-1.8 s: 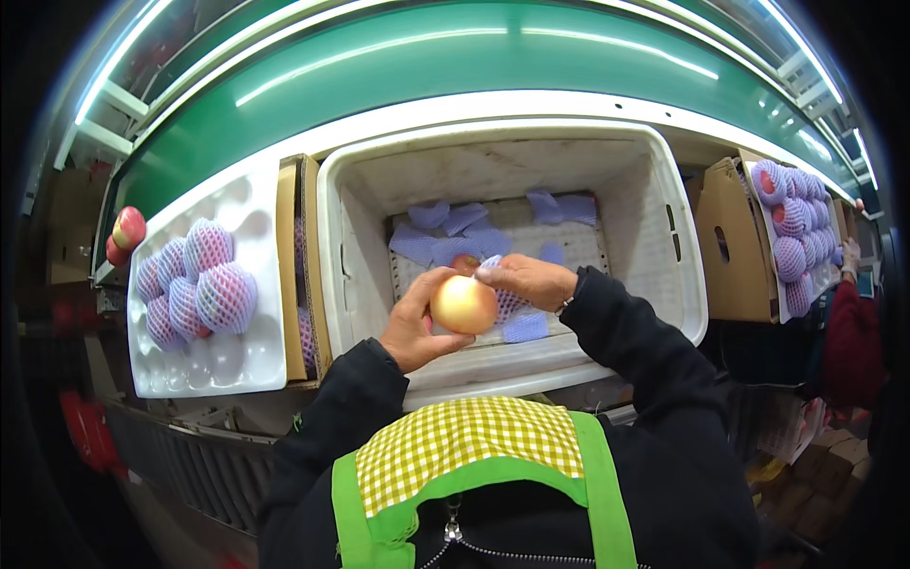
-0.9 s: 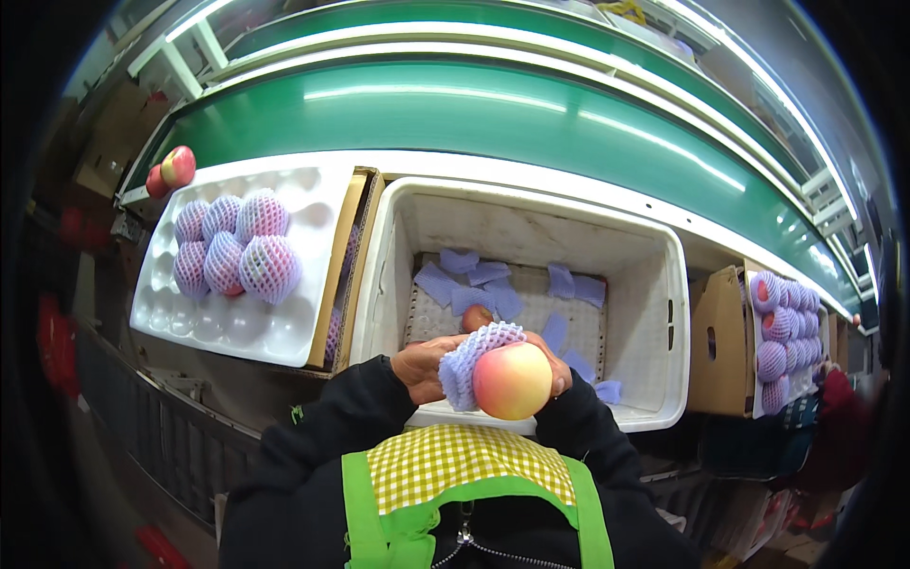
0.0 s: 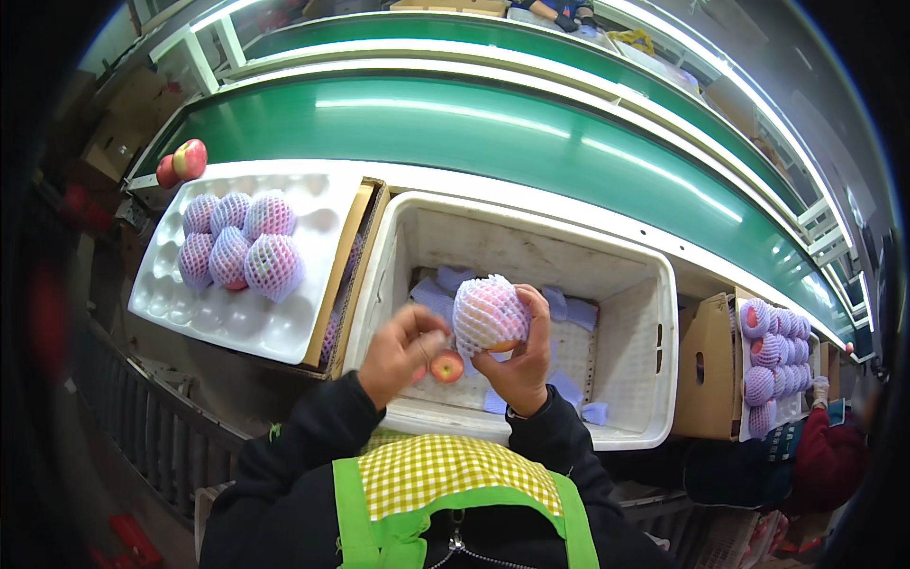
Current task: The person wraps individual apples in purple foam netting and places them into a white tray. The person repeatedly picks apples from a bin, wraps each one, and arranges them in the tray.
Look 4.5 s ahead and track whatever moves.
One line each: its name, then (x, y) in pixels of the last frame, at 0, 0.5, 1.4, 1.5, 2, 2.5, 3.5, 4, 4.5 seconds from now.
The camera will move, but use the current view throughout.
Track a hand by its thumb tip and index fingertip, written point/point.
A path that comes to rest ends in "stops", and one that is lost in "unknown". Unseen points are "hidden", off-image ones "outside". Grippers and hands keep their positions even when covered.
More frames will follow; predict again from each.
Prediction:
yellow-red apple: (492, 319) (453, 329) (413, 344) (392, 328) (311, 220) (294, 219) (333, 227) stops
purple foam net: (489, 312) (453, 323) (413, 342) (392, 326) (311, 218) (295, 216) (333, 225) stops
purple foam net: hidden hidden hidden hidden hidden hidden (497, 324) (467, 302) (478, 313)
left hand: (448, 344)/(447, 325) (436, 288)/(465, 306) (426, 338)/(428, 321) (403, 333)/(411, 307) (370, 379)/(377, 358) (370, 384)/(380, 364) (421, 376)/(431, 359) (465, 328)/(465, 319) (474, 313)/(479, 310)
right hand: (477, 346)/(518, 292) (452, 362)/(473, 289) (439, 344)/(434, 315) (425, 328)/(420, 297) (331, 193)/(344, 207) (326, 244)/(326, 192) (500, 327)/(517, 318) (470, 324)/(469, 324) (490, 311)/(492, 324)

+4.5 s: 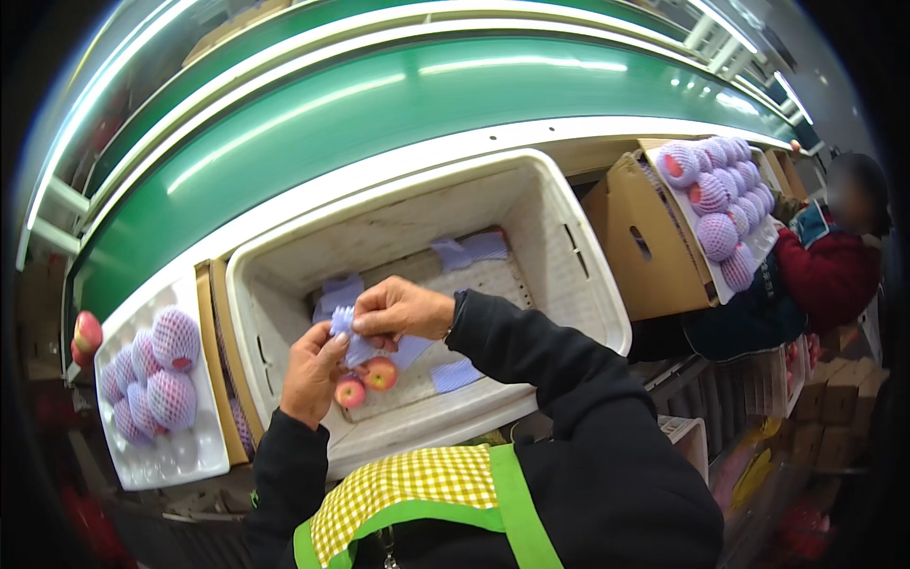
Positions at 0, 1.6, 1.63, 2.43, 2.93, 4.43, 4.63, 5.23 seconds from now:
red apple: (380, 374) (369, 391) (368, 396) (398, 321) (347, 385) (300, 374) (300, 390) (268, 424)
purple foam net: (348, 333) (409, 265) (410, 267) (407, 287) (322, 341) (305, 361) (301, 376) (274, 415)
left hand: (344, 336)/(353, 326) (378, 392)/(372, 369) (376, 397)/(371, 373) (382, 345)/(378, 291) (281, 348)/(315, 323) (265, 361)/(301, 335) (249, 369)/(304, 354) (281, 454)/(253, 396)
right hand: (357, 325)/(367, 336) (432, 251)/(402, 248) (436, 253)/(403, 247) (404, 337)/(385, 321) (417, 423)/(330, 365) (341, 417)/(299, 350) (330, 413)/(295, 348) (284, 431)/(266, 391)

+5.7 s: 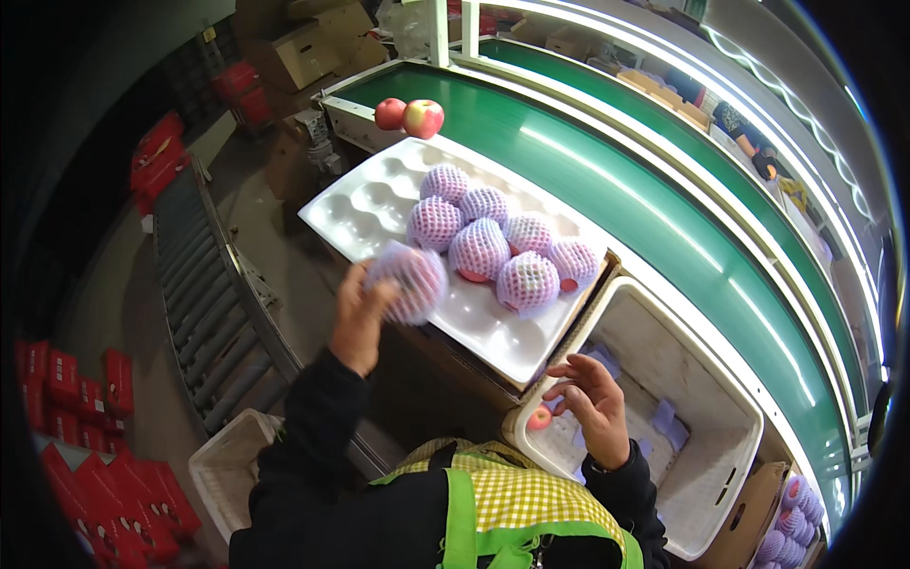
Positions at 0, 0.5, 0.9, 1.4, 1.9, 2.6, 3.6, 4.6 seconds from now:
red apple: (407, 283) (399, 204) (402, 215) (388, 203) (404, 199) stops
purple foam net: (407, 282) (400, 202) (405, 213) (388, 201) (402, 196) stops
purple foam net: (593, 436) (593, 436) (593, 436) (593, 436) (593, 436) (583, 410) (607, 408) (603, 402)
left hand: (395, 282)/(398, 260) (386, 182)/(390, 199) (391, 192)/(382, 207) (390, 225)/(394, 178) (420, 261)/(433, 218) (593, 426)/(598, 418) (607, 416)/(609, 412) (609, 374)/(608, 360)
right hand: (564, 394)/(569, 355) (532, 400)/(535, 368) (528, 401)/(530, 368) (513, 397)/(518, 370) (629, 397)/(633, 390) (590, 423)/(589, 423) (600, 441)/(612, 431) (586, 410)/(590, 404)

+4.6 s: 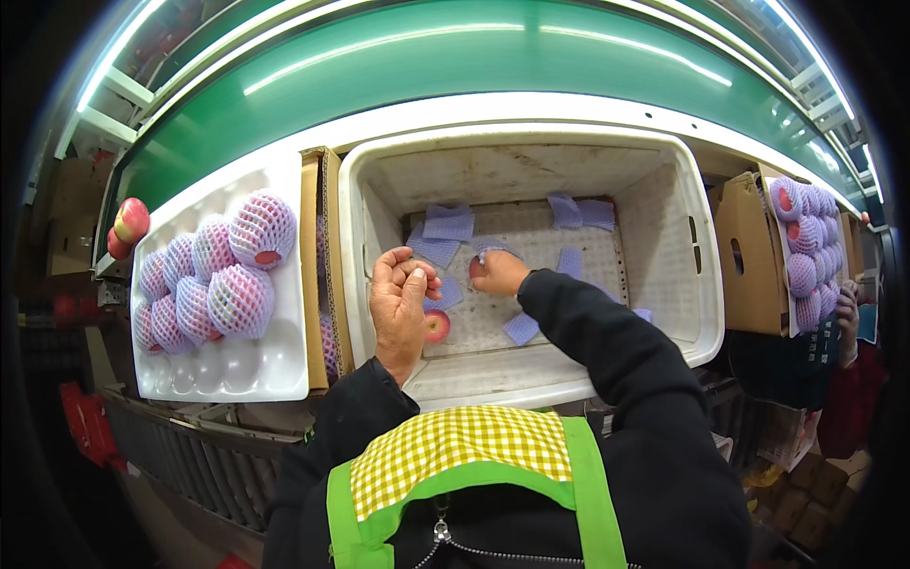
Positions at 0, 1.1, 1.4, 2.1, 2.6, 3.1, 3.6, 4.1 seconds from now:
red apple: (481, 269) (489, 301) (502, 337) (472, 269) (445, 287) (460, 310) (232, 392) (197, 355)
purple foam net: (491, 250) (501, 262) (468, 289) (468, 263) (447, 281) (469, 298) (242, 381) (196, 351)
left hand: (419, 269)/(411, 250) (475, 322)/(472, 267) (442, 287)/(475, 270) (455, 315)/(443, 307) (450, 293)/(440, 250) (480, 327)/(465, 279) (226, 416)/(217, 366) (175, 359)/(174, 358)
right hand: (476, 277)/(479, 266) (488, 313)/(473, 281) (535, 349)/(469, 295) (466, 295)/(480, 227) (468, 323)/(464, 238) (480, 333)/(457, 267) (496, 295)/(463, 266) (476, 319)/(454, 280)

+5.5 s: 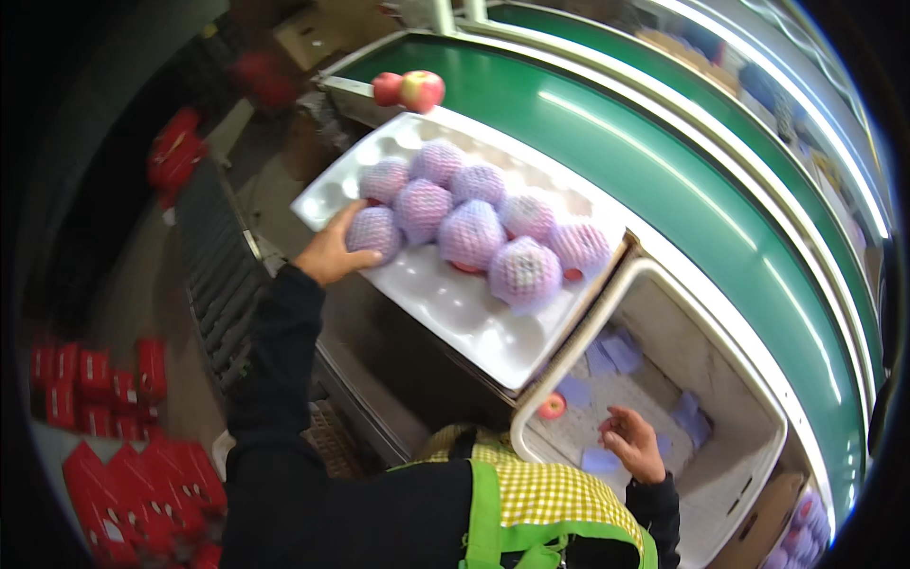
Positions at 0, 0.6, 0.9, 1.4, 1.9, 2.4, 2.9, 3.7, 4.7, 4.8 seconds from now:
red apple: (374, 235) (385, 251) stops
red apple: (550, 407) (550, 407) (550, 407) (550, 407) (550, 407) (550, 407) (550, 407) hidden (599, 384) (593, 367)
purple foam net: (374, 235) (385, 251) stops
purple foam net: (573, 391) (573, 391) (585, 390) (608, 386) (612, 407) (618, 397) (616, 401) (542, 376) (671, 418) (665, 412)
left hand: (373, 254)/(360, 201) (504, 388)/(518, 331) (613, 405)/(618, 392) (594, 391)/(602, 381) (608, 405)/(621, 395) (606, 390)/(608, 390) (603, 408)/(610, 398) (599, 382)/(608, 370) (615, 429)/(636, 375) (624, 415)/(632, 362)
right hand: (605, 435)/(608, 408) (602, 420)/(609, 407) (559, 383)/(565, 374) (602, 392)/(599, 389) (615, 402)/(610, 405) (592, 424)/(601, 413) (612, 385)/(591, 387) (519, 390)/(521, 389) (660, 414)/(646, 400) (647, 412)/(638, 391)

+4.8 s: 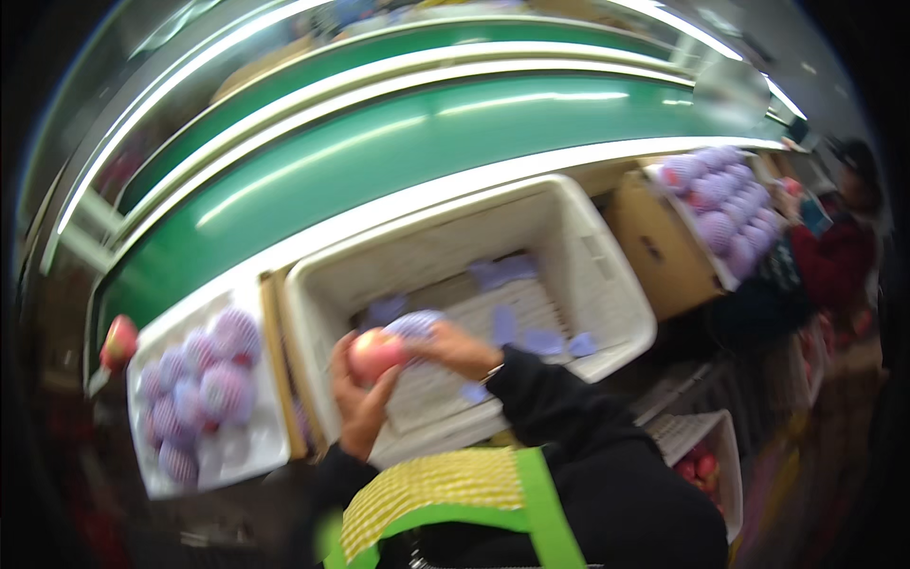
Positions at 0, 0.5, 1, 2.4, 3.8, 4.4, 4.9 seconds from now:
red apple: (377, 356) (383, 348) (409, 351) (412, 362) (388, 377) (392, 376) (378, 409)
purple foam net: (414, 330) (410, 325) (403, 321) (367, 356) (373, 381) (376, 382) (354, 421)
left hand: (398, 368)/(358, 335) (399, 375)/(372, 332) (374, 367)/(369, 326) (346, 370)/(336, 363) (380, 397)/(361, 359) (371, 398)/(360, 361) (331, 427)/(340, 386)
right hand: (401, 349)/(388, 342) (392, 361)/(383, 348) (421, 351)/(392, 331) (431, 360)/(383, 336) (390, 383)/(380, 373) (395, 400)/(382, 358) (407, 417)/(366, 384)

